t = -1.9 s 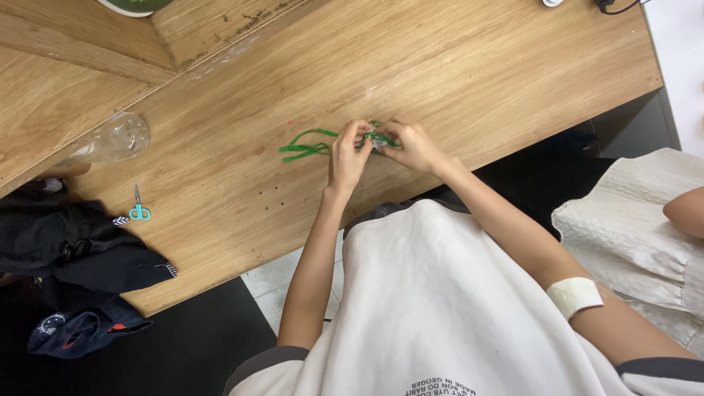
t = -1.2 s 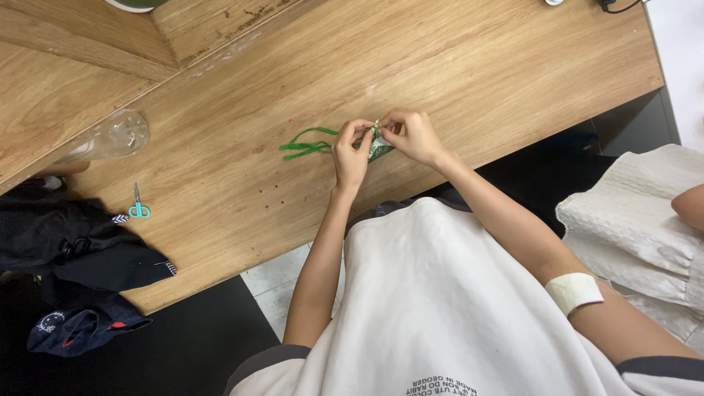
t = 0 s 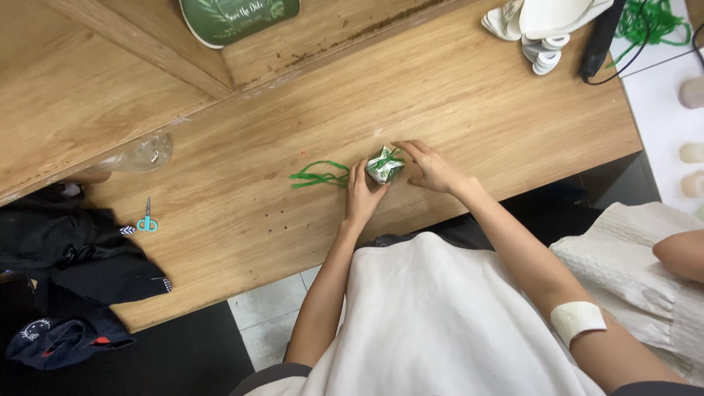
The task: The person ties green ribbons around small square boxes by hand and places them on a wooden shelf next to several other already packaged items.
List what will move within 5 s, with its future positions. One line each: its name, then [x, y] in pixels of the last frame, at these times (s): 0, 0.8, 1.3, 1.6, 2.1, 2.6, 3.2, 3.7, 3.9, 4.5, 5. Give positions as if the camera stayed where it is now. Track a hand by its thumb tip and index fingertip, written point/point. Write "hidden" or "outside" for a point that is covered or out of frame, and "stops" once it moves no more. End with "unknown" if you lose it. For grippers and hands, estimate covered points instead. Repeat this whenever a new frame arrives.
small leaf-patterned gift box: [384, 166] [359, 35] outside outside outside outside outside hidden hidden hidden hidden
small leaf-patterned gift box: hidden outside outside outside outside outside [470, 140] [384, 167] [385, 162] [379, 151] [379, 151]
green ribbon: [386, 161] [350, 42] outside outside outside outside outside hidden hidden hidden hidden
green ribbon: [321, 164] [321, 164] [321, 164] [321, 164] [321, 164] [321, 164] [321, 164] [321, 164] [321, 164] [321, 161] [356, 165]
left hand: [388, 183]/[365, 157] [345, 119]/outside [336, 32]/outside [319, 3]/outside [464, 106]/[475, 80] outside [461, 175]/[459, 121] [362, 190]/[347, 172] [305, 186]/[298, 174] [319, 176]/[317, 174] [390, 197]/[388, 191]
right hand: [410, 182]/[395, 140] [384, 96]/outside [363, 34]/outside outside outside outside [481, 142]/[480, 133] [395, 173]/[394, 167] [397, 167]/[396, 161] [398, 163]/[399, 154] [391, 172]/[376, 184]

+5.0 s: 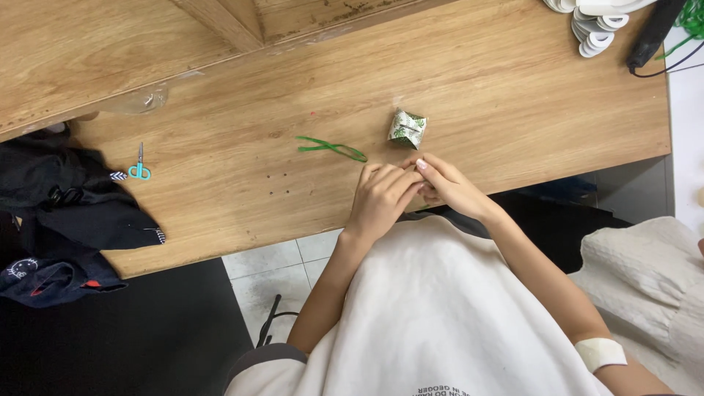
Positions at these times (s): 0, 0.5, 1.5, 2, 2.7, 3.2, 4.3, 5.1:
small leaf-patterned gift box: [407, 129] [407, 129] [407, 133] [409, 135] [415, 133] [433, 138] stops
green ribbon: [384, 147] [441, 162] [440, 150] [426, 139] [430, 138] [428, 140] [444, 125] [431, 133]
left hand: [419, 186]/[418, 180] [419, 158]/[411, 157] [400, 160]/[400, 112] [391, 149]/[394, 124] [399, 144]/[397, 136] [379, 132]/[380, 140] [428, 136]/[431, 130] [417, 141]/[422, 138]
right hand: [423, 159]/[403, 169] [441, 168]/[441, 173] [439, 151]/[437, 155] [422, 140]/[423, 140] [412, 138]/[414, 138] [454, 153]/[452, 153] [444, 118]/[443, 104] [438, 128]/[437, 125]

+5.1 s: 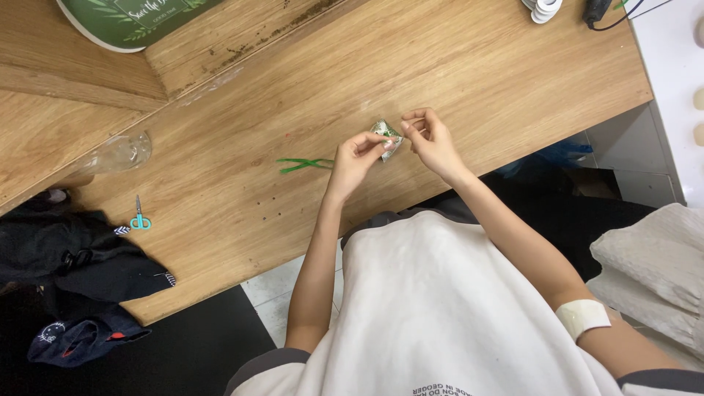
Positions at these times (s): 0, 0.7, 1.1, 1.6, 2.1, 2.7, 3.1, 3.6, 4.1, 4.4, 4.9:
small leaf-patterned gift box: [386, 140] [382, 141] [377, 143] [385, 139] [391, 136] [392, 134] [396, 136] [404, 139] stops
green ribbon: [389, 134] [384, 126] [380, 139] [394, 141] [397, 143] [398, 139] [406, 139] [406, 136] [408, 131] [411, 137] [415, 137]
left hand: [383, 143]/[388, 139] [393, 165]/[394, 158] [411, 189]/[412, 184] [356, 178]/[358, 174] [392, 160]/[383, 148] [387, 154]/[382, 151] [390, 140]/[384, 140] [398, 126]/[400, 131] [400, 134]/[401, 127] stops
right hand: [402, 126]/[402, 124] [376, 110]/[372, 113] [351, 93]/[351, 97] [433, 109]/[428, 114] [411, 146]/[413, 133] [415, 146]/[414, 134] [414, 131]/[414, 129] [415, 123]/[411, 122] stops

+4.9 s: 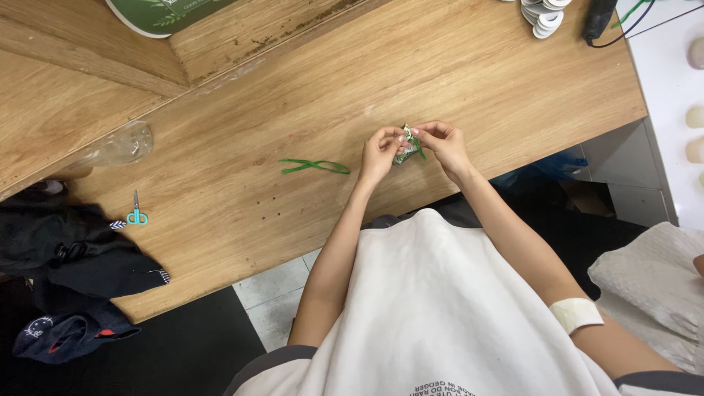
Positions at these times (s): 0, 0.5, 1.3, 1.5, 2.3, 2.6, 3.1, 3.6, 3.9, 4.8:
small leaf-patterned gift box: [406, 145] [406, 152] [398, 146] [399, 146] [394, 154] [392, 158] [395, 158] [396, 152] [394, 155] [509, 101]
green ribbon: [414, 143] [410, 147] [405, 143] [402, 140] [395, 144] [391, 144] [392, 146] [396, 150] [394, 153] [521, 104]
left hand: [400, 136]/[399, 130] [405, 144]/[410, 142] [396, 142]/[397, 141] [398, 142]/[397, 140] [389, 144]/[390, 138] [386, 141]/[385, 133] [387, 143]/[385, 134] [384, 156]/[384, 152] [391, 172]/[369, 138] [471, 161]/[480, 53]
right hand: [416, 131]/[414, 129] [410, 130]/[404, 132] [406, 137]/[405, 138] [406, 136]/[406, 134] [396, 152]/[391, 137] [397, 149]/[389, 139] [396, 146]/[395, 142] [413, 150]/[417, 144] [416, 157]/[417, 142] [518, 141]/[533, 37]

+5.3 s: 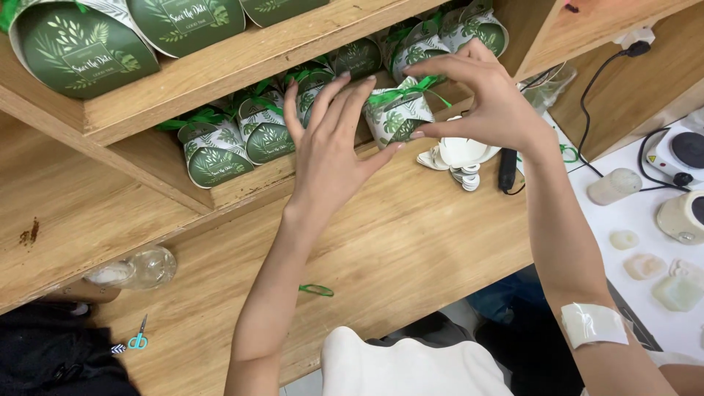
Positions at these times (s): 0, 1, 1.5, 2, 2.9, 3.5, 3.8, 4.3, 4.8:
small leaf-patterned gift box: [398, 114] [385, 76] [385, 76] hidden hidden hidden hidden hidden hidden
small leaf-patterned gift box: [479, 32] [479, 32] [484, 35] [461, 162] [343, 257] [345, 244] [348, 242] [348, 253] [343, 253]
green ribbon: [405, 92] [381, 41] [381, 41] hidden hidden hidden hidden hidden hidden
green ribbon: [316, 289] [316, 289] [316, 289] [316, 289] [294, 274] [328, 253] [351, 230] [378, 240] [354, 248]
left hand: [403, 148]/[369, 79] [380, 121]/[350, 57] [409, 148]/[383, 107] [350, 258]/[344, 245] [296, 269]/[292, 275] [353, 264]/[348, 265] [344, 247]/[339, 234] [346, 264]/[340, 248] [349, 267]/[342, 255]
right hand: [419, 139]/[409, 72] [481, 40]/outside [522, 27]/[518, 22] [468, 182]/[467, 178] [347, 260]/[346, 251] [350, 257]/[348, 256] [385, 237]/[381, 241] [388, 248]/[390, 249] [358, 252]/[357, 249]

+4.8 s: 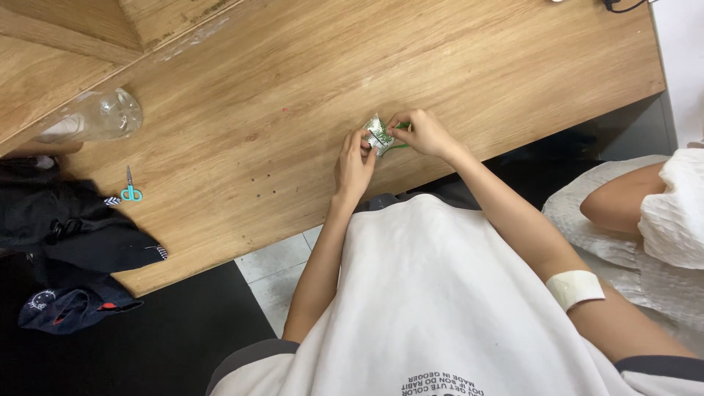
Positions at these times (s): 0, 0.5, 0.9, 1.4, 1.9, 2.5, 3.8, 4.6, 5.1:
green ribbon: [398, 131] [389, 140] [377, 137] [391, 134] [390, 124] [398, 104] [379, 122] [378, 110] [386, 119]
left hand: [375, 149]/[368, 132] [379, 144]/[374, 140] [341, 149]/[344, 148] [331, 125]/[336, 123] [360, 110]/[357, 107] [400, 121]/[402, 113] [373, 130]/[374, 125] [395, 154]/[394, 149] [390, 181]/[391, 177]
right hand: [389, 131]/[388, 127] [387, 137]/[386, 134] [416, 134]/[413, 125] [436, 128]/[435, 123] [416, 108]/[417, 88] [406, 96]/[409, 80] [408, 107]/[403, 103] [371, 98]/[373, 100] [384, 57]/[389, 60]

